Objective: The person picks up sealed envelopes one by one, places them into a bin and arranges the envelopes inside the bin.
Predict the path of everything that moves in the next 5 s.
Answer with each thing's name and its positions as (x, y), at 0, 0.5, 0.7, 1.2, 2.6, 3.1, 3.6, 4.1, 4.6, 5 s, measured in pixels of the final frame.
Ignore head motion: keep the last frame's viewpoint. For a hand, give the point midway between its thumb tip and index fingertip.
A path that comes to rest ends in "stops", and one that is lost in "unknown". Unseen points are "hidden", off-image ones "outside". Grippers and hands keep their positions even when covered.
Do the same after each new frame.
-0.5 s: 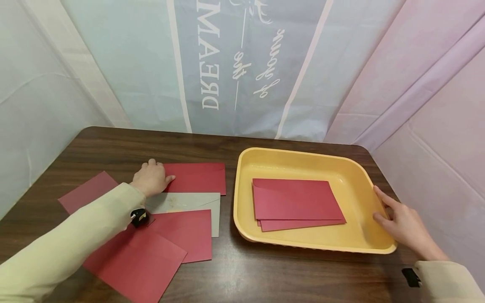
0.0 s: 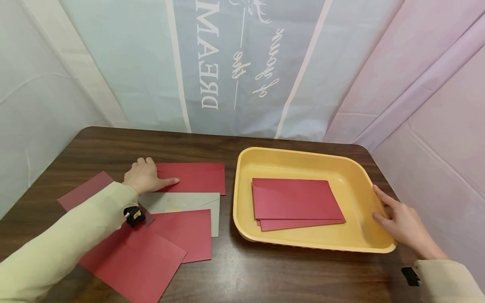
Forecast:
red envelope: (187, 178) (187, 179) (187, 178) (185, 175) (187, 166) (181, 158) (185, 153) (197, 150) (222, 156) (240, 162)
left hand: (164, 175) (162, 176) (161, 175) (156, 168) (156, 152) (147, 146) (150, 142) (163, 140) (187, 146) (204, 150)

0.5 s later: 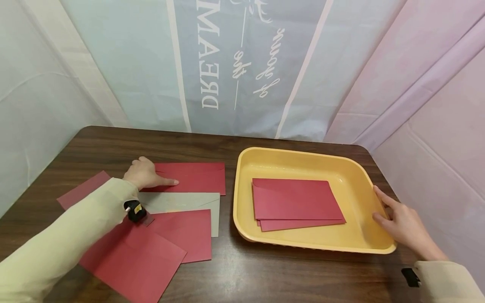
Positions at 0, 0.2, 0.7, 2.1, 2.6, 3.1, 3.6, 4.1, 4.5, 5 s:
red envelope: (187, 178) (187, 178) (185, 175) (187, 165) (181, 158) (185, 152) (197, 150) (222, 156) (240, 162) (256, 170)
left hand: (162, 176) (160, 175) (156, 168) (156, 152) (147, 146) (150, 142) (163, 140) (187, 146) (205, 150) (221, 155)

